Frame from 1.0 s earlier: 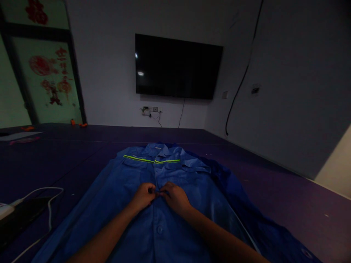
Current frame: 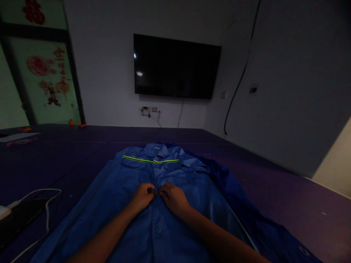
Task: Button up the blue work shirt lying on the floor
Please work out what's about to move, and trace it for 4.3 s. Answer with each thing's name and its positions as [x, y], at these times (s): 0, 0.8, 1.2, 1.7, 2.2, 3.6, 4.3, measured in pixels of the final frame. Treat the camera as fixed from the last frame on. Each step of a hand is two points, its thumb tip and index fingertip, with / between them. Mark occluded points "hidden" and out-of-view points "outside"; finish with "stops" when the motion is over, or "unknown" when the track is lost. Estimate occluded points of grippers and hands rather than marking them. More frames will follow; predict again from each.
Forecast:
left hand: [157, 193]/[156, 194] [159, 194]/[154, 196] [158, 193]/[154, 197] [157, 193]/[154, 196] [158, 190]/[156, 192] [160, 227]/[152, 233] [162, 227]/[152, 232]
right hand: [162, 193]/[158, 194] [163, 193]/[158, 194] [162, 194]/[158, 194] [162, 194]/[158, 194] [163, 191]/[158, 191] [162, 240]/[162, 239] [162, 236]/[163, 240]

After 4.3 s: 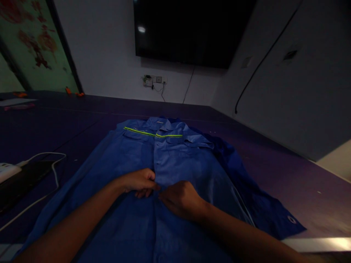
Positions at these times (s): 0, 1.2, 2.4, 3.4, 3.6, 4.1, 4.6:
blue work shirt with yellow-green stripe: [158, 170] [157, 171] [157, 170] [157, 176] stops
left hand: [163, 193]/[154, 195] [162, 188]/[156, 193] [163, 188]/[157, 187] [166, 247]/[154, 240] outside/[152, 253] [168, 259]/[146, 253] [166, 252]/[151, 251]
right hand: [163, 199]/[163, 201] [163, 197]/[162, 200] [160, 193]/[163, 189] [166, 262]/[164, 256] outside/[161, 261] outside/[158, 260] [167, 257]/[159, 256]

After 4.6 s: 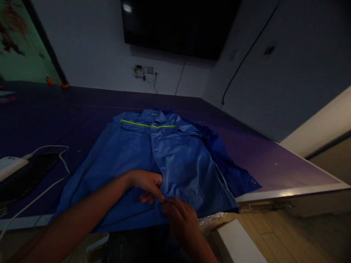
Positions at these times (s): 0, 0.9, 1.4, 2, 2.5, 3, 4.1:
blue work shirt with yellow-green stripe: [156, 160] [156, 161] [154, 161] [153, 151] stops
left hand: [167, 204]/[156, 206] [166, 170]/[152, 184] [148, 143]/[149, 139] [150, 128]/[150, 130] [155, 129]/[156, 130] [153, 130]/[156, 128] [150, 129]/[154, 122]
right hand: [167, 210]/[161, 211] [165, 207]/[167, 211] [160, 130]/[161, 134] [152, 124]/[160, 129] [158, 126]/[160, 129] [155, 123]/[160, 129] [160, 123]/[158, 123]

